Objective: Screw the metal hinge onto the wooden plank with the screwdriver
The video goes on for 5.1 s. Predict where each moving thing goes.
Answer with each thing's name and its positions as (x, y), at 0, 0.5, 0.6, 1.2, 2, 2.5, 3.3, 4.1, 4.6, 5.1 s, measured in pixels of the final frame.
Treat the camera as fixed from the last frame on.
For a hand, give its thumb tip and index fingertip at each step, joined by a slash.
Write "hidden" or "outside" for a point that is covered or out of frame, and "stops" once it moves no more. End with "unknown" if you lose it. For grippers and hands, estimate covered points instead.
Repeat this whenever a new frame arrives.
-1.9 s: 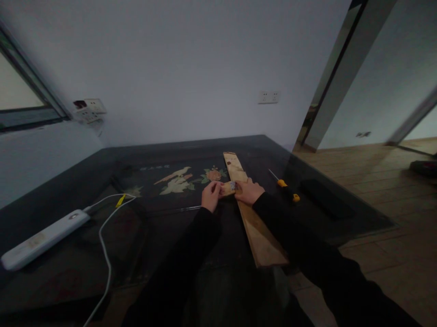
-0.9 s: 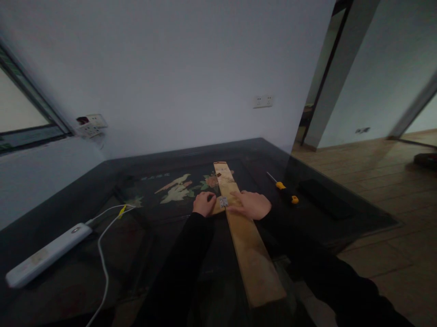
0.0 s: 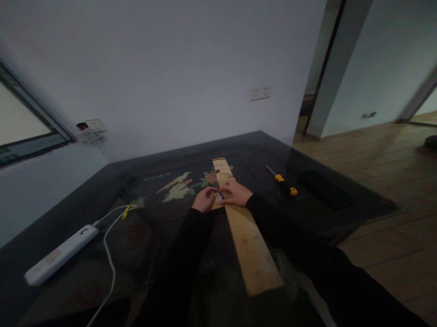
small wooden block: (215, 201) (214, 201) (214, 202) (210, 200) (211, 199) (210, 197) (210, 198) (210, 198) (207, 198) (196, 201)
left hand: (216, 195)/(218, 191) (213, 194)/(216, 191) (213, 194)/(215, 191) (214, 196)/(205, 188) (214, 196)/(204, 184) (216, 196)/(214, 194) (215, 196)/(212, 193) (213, 197)/(210, 193) (209, 198)/(204, 193) unknown

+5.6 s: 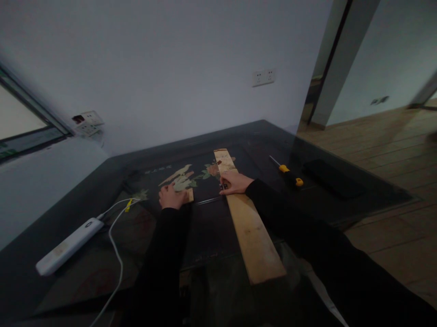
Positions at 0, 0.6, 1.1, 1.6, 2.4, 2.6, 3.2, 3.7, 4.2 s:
yellow and black screwdriver: (286, 172) (286, 172) (286, 172) (286, 172) (286, 172) (286, 172) (286, 172) (285, 170) (264, 150)
left hand: (187, 192)/(178, 185) (227, 185)/(221, 193) stops
right hand: (220, 194)/(223, 186) (223, 195)/(223, 185) (227, 195)/(227, 184) (226, 193)/(226, 184) (222, 184)/(225, 184) (224, 185)/(224, 184) (235, 181)/(236, 177) (282, 177)/(285, 166) (266, 156)/(269, 147)

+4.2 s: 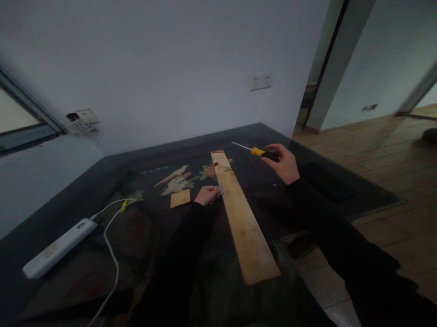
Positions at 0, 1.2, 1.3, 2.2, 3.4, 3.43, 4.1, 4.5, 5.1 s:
yellow and black screwdriver: (260, 153) (248, 164) (246, 164) (220, 162) (218, 163) (220, 163) (222, 162) (223, 162) (218, 161)
right hand: (262, 158)/(266, 150) (251, 158)/(258, 152) (248, 156)/(255, 150) (214, 150)/(218, 145) (212, 162)/(207, 152) (210, 160)/(208, 150) (209, 151)/(216, 146) (209, 153)/(214, 147) (215, 160)/(210, 150)

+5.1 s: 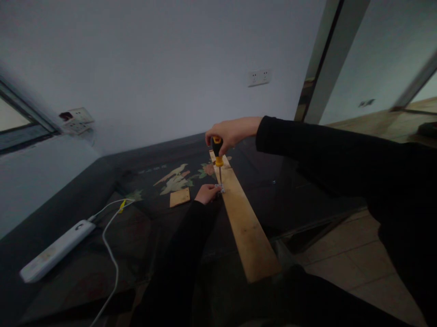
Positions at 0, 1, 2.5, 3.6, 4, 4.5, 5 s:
yellow and black screwdriver: (218, 158) (219, 157) (222, 147) (246, 162) (244, 163) (241, 166) (257, 162)
right hand: (215, 157)/(210, 147) (209, 154)/(210, 148) (220, 140)/(218, 132) (255, 153)/(260, 154) (254, 159)/(259, 161) (249, 167)/(251, 164) (268, 152)/(270, 154)

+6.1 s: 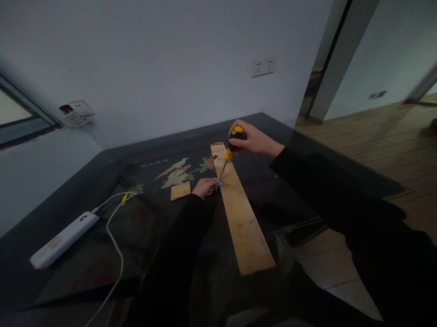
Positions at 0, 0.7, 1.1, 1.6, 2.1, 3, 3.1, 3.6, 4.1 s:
yellow and black screwdriver: (230, 152) (216, 152) (213, 154) (215, 153) stops
right hand: (227, 143)/(231, 135) (198, 145)/(209, 138) (204, 147)/(207, 141) stops

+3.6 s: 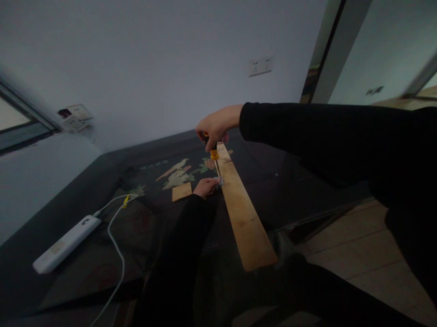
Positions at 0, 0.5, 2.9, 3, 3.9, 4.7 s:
small metal hinge: (219, 182) (220, 182) (218, 178) (213, 178) (167, 182) (156, 184)
yellow and black screwdriver: (214, 153) (217, 152) (214, 142) (215, 141) (212, 181) (184, 183)
right hand: (204, 151)/(207, 143) (203, 149)/(211, 142) (207, 140)/(207, 137) (207, 139)/(207, 135) (208, 182)/(205, 180) (182, 199)/(183, 194)

